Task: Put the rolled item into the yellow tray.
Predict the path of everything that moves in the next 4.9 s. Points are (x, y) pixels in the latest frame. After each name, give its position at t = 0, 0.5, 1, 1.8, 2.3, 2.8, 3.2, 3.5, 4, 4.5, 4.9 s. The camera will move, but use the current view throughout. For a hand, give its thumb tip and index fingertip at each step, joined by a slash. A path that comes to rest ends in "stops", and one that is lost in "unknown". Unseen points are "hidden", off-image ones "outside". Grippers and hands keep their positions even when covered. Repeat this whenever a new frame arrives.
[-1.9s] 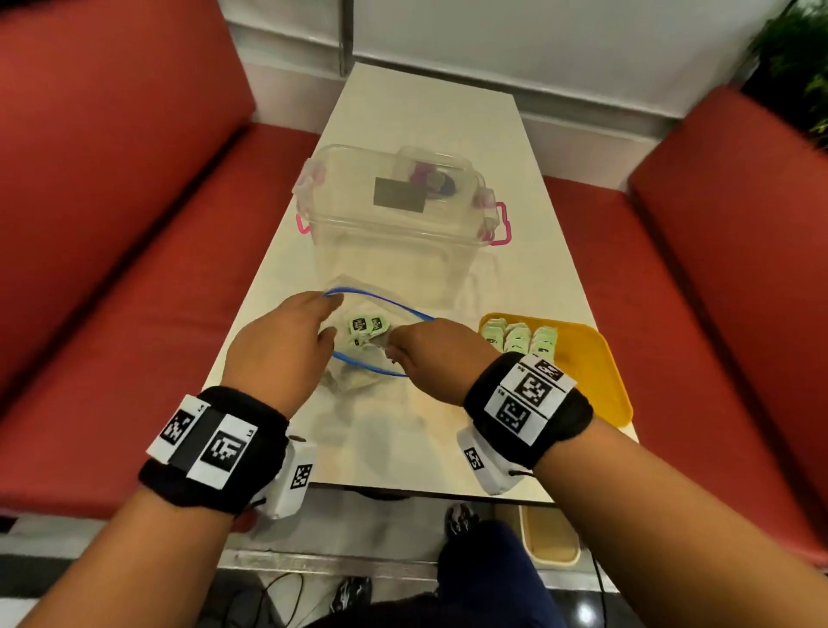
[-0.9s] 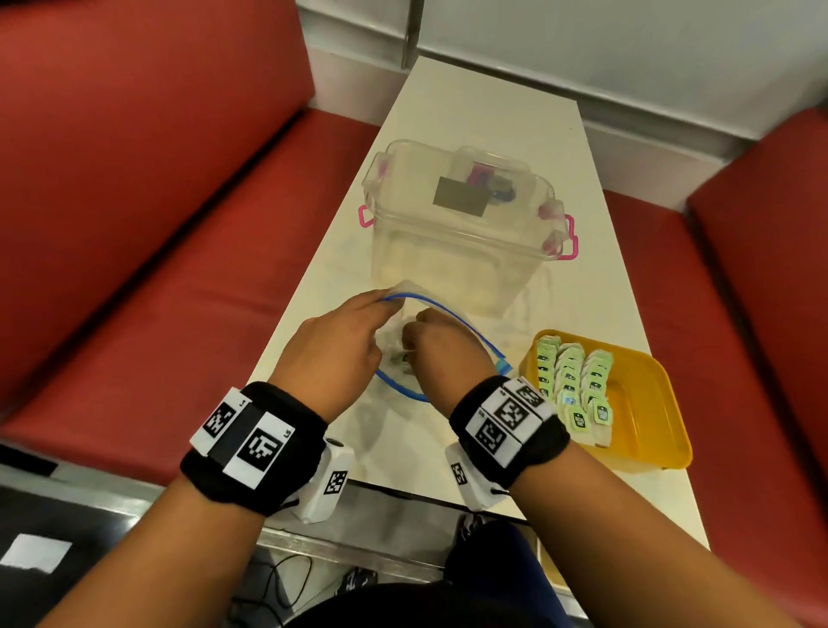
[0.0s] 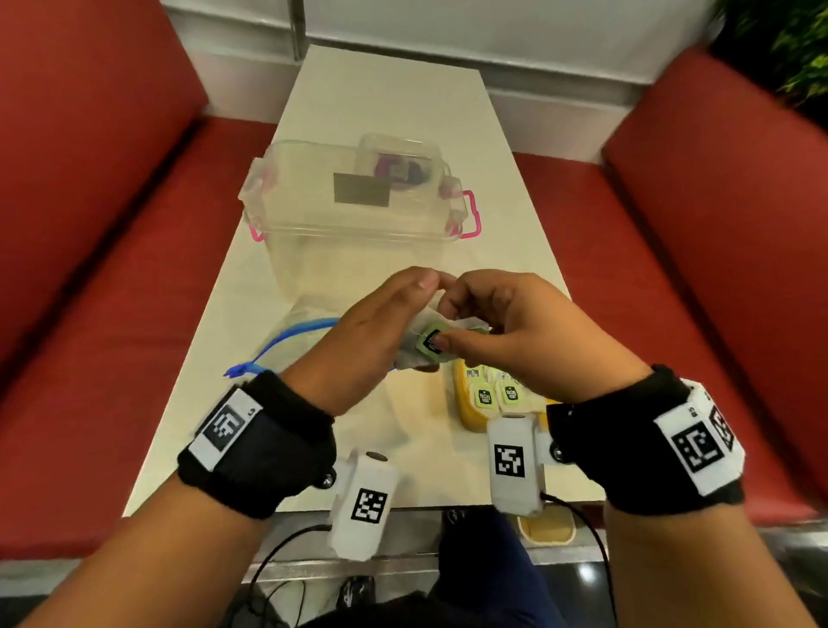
bunch of green-tagged tea bags: (426, 341) (468, 326) (450, 333) (438, 297) (469, 327) (467, 357) (467, 360) (484, 357) (472, 357) (458, 342) (457, 337)
green-tagged tea bag: hidden hidden (515, 303) (481, 287) (526, 335) (541, 396) (536, 395) (538, 394) stops
left hand: (433, 277)/(460, 289) (473, 314)/(480, 300) (454, 324)/(468, 294) (458, 274)/(458, 276) (494, 319)/(494, 321) (487, 340)/(484, 342) (482, 343)/(487, 344) (466, 348)/(495, 332) (490, 356)/(492, 356) (476, 319)/(474, 320) (473, 308)/(475, 311)
right hand: (439, 339)/(446, 326) (500, 311)/(504, 311) (525, 280)/(521, 279) (476, 312)/(481, 313) (533, 335)/(539, 334) (551, 394)/(548, 385) (538, 383)/(549, 375) (511, 346)/(521, 354) (512, 325)/(514, 330) (495, 309)/(496, 313) (495, 339)/(504, 330)

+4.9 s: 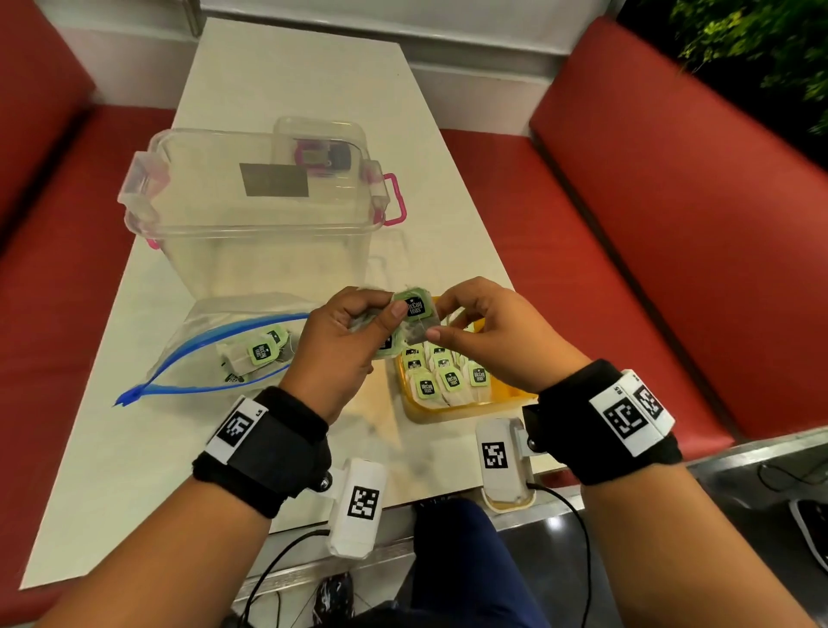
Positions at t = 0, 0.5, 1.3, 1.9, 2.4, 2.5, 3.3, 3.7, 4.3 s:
bunch of green-tagged tea bags: (383, 334) (398, 356) (399, 342) (400, 364) (403, 361) (404, 356) (398, 342) (399, 332) (408, 333)
green-tagged tea bag: (417, 315) (432, 318) (435, 317) (480, 380) stops
green-tagged tea bag: hidden hidden hidden hidden hidden hidden (430, 326) (435, 316) (493, 315)
left hand: (398, 301)/(400, 304) (427, 345)/(418, 343) (439, 340)/(429, 331) (411, 337)/(419, 336) (381, 339)/(415, 327) (386, 342)/(415, 321) (386, 329)/(407, 328) (436, 339)/(423, 319) (418, 330)/(433, 321)
right hand: (424, 331)/(433, 320) (436, 305)/(439, 301) (447, 317)/(447, 313) (492, 378)/(492, 376) (484, 386)/(500, 367) (474, 357)/(493, 348) (450, 306)/(441, 306) (450, 291)/(443, 293) (498, 298)/(496, 297)

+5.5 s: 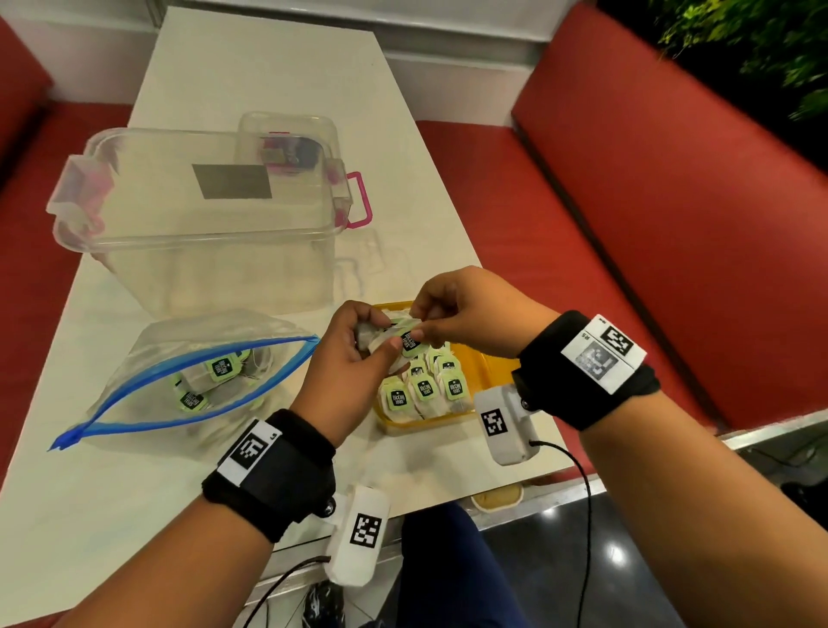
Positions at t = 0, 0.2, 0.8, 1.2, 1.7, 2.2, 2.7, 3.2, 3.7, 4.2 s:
bunch of green-tagged tea bags: (379, 339) (370, 337) (394, 355) (394, 349) (388, 342) hidden hidden hidden hidden hidden
green-tagged tea bag: (405, 339) (414, 339) (429, 329) (474, 327) (462, 329) (462, 329) (462, 329) (462, 329) hidden hidden
green-tagged tea bag: hidden hidden hidden hidden hidden (379, 326) (369, 334) (436, 314) (468, 336) (464, 333)
left hand: (398, 335)/(388, 321) (383, 320)/(387, 323) (421, 351)/(417, 342) (384, 348)/(407, 336) (381, 348)/(394, 324) (387, 340)/(383, 325) (398, 348)/(387, 327) (372, 364)/(360, 343) (372, 378)/(365, 356) (368, 371)/(362, 359)
right hand: (414, 334)/(418, 322) (426, 323)/(428, 315) (433, 302)/(424, 303) (475, 309)/(467, 310) (457, 292)/(453, 290) (395, 305)/(399, 303) (362, 300)/(354, 306) (441, 287)/(437, 288) (477, 312)/(473, 315) (445, 294)/(443, 298)

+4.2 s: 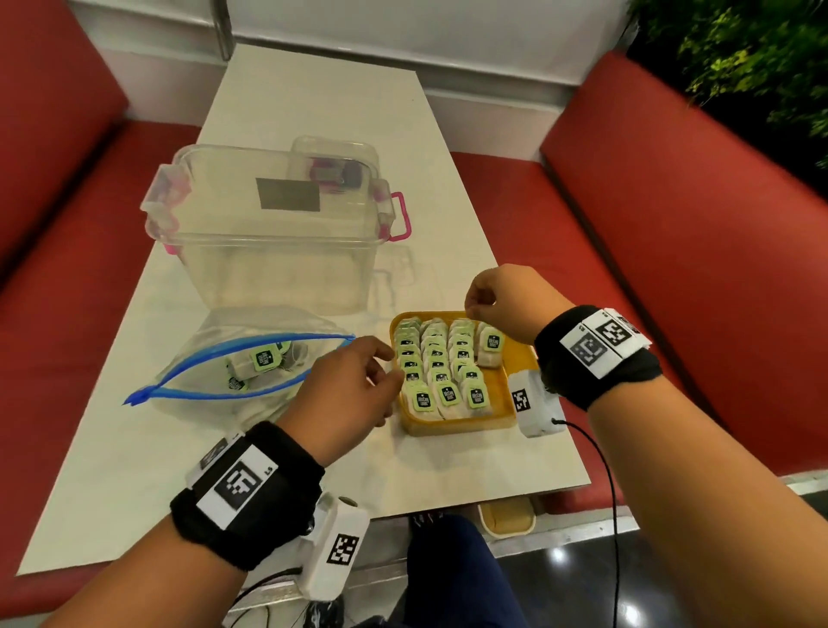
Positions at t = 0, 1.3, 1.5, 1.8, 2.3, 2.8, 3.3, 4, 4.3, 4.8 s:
clear zip bag with blue seal: (242, 364) (265, 348) (269, 344) (262, 352) (273, 349) (305, 358) (245, 351) stops
bunch of green-tagged tea bags: (257, 364) hidden hidden (250, 343) (284, 300) (338, 261) (391, 348) (367, 357) (347, 335) (339, 343)
pale crumpled tea bag: hidden hidden hidden hidden (311, 356) (369, 413) stops
green-tagged tea bag: hidden hidden hidden hidden hidden hidden hidden hidden (395, 364) (396, 339)
left hand: (401, 366)/(396, 356) (217, 387)/(235, 328) (215, 385)/(225, 323) (204, 374)/(213, 309) (203, 366)/(214, 305) (273, 327)/(296, 315) (318, 329)/(345, 336) (375, 344)/(379, 336) (357, 323)/(357, 315) (369, 342)/(374, 321)
right hand: (473, 305)/(471, 309) (264, 365)/(268, 354) (260, 355)/(266, 359) (265, 340)/(271, 348) (293, 312)/(305, 305) (344, 274)/(357, 266) (399, 362)/(407, 353) (384, 369)/(392, 341) (401, 370)/(411, 365) (407, 336)/(399, 338)

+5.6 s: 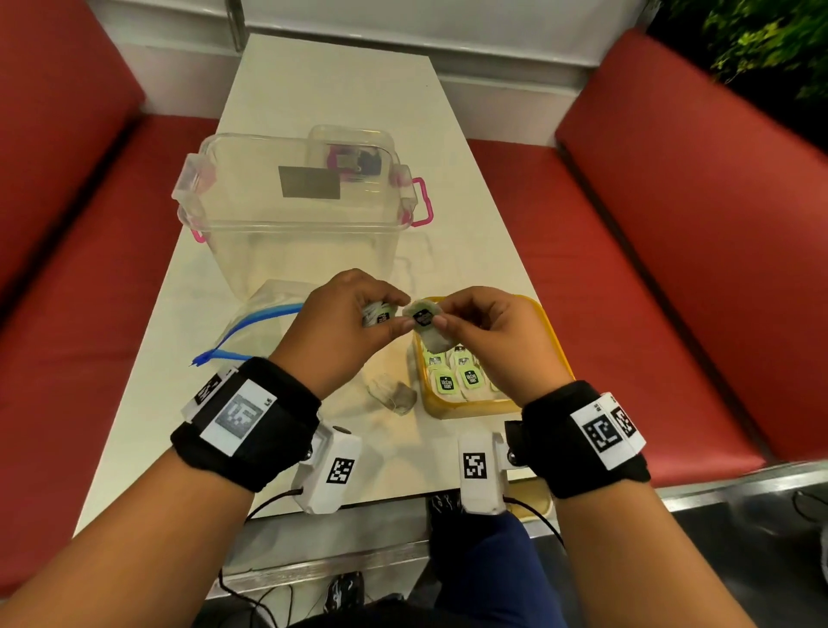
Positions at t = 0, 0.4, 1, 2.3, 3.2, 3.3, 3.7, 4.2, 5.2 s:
bunch of green-tagged tea bags: (379, 313) (386, 326) (415, 313) (451, 330) (435, 329) (426, 326) (428, 317) (448, 322) (445, 317)
green-tagged tea bag: (428, 324) (430, 307) (460, 299) (519, 338) (525, 335) (525, 335) (525, 335) (525, 335) hidden
green-tagged tea bag: hidden hidden hidden hidden (477, 301) (474, 302) (470, 290) (485, 301) (525, 345)
left hand: (413, 318)/(410, 300) (420, 334)/(407, 324) (456, 320)/(442, 309) (460, 338)/(459, 301) (435, 309)/(454, 300) (445, 314)/(453, 307) (469, 312)/(464, 304) (479, 323)/(481, 311) (453, 325)/(440, 283)
right hand: (439, 319)/(437, 315) (440, 306)/(444, 301) (477, 278)/(473, 277) (524, 318)/(525, 313) (490, 291)/(482, 289) (491, 283)/(478, 284) (485, 273)/(476, 273) (495, 284)/(489, 284) (532, 321)/(528, 321)

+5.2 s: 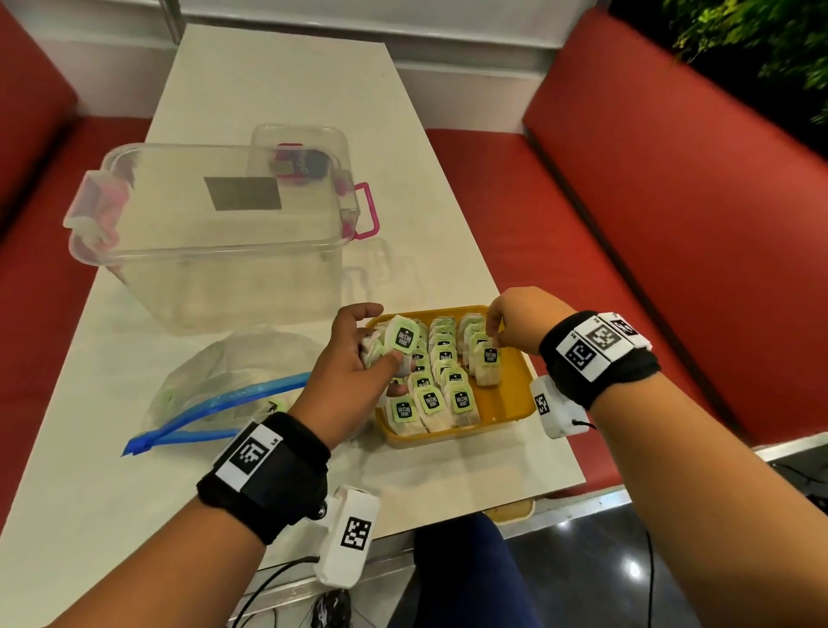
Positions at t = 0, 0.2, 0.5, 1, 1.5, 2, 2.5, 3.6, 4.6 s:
bunch of green-tagged tea bags: (392, 343) (396, 345) (379, 346) (366, 355) (377, 346) (381, 347) (390, 359) (376, 371) (376, 362)
green-tagged tea bag: hidden hidden (407, 339) (394, 333) (417, 324) (495, 378) (489, 374) (489, 374) hidden
green-tagged tea bag: hidden hidden hidden hidden hidden hidden hidden (416, 352) (490, 375)
left hand: (402, 351)/(384, 306) (404, 353)/(386, 306) (397, 344)/(398, 305) (409, 350)/(409, 330) (401, 349)/(409, 327) (379, 347)/(391, 318) (386, 361)/(394, 335) (428, 370)/(423, 357) (395, 361)/(392, 351)
right hand: (494, 334)/(491, 334) (446, 318)/(453, 319) (417, 325)/(424, 316) (408, 306)/(408, 302) (430, 302)/(430, 298) (500, 364)/(499, 359) (495, 336)/(495, 332) (393, 325)/(393, 322) (494, 357)/(494, 351)

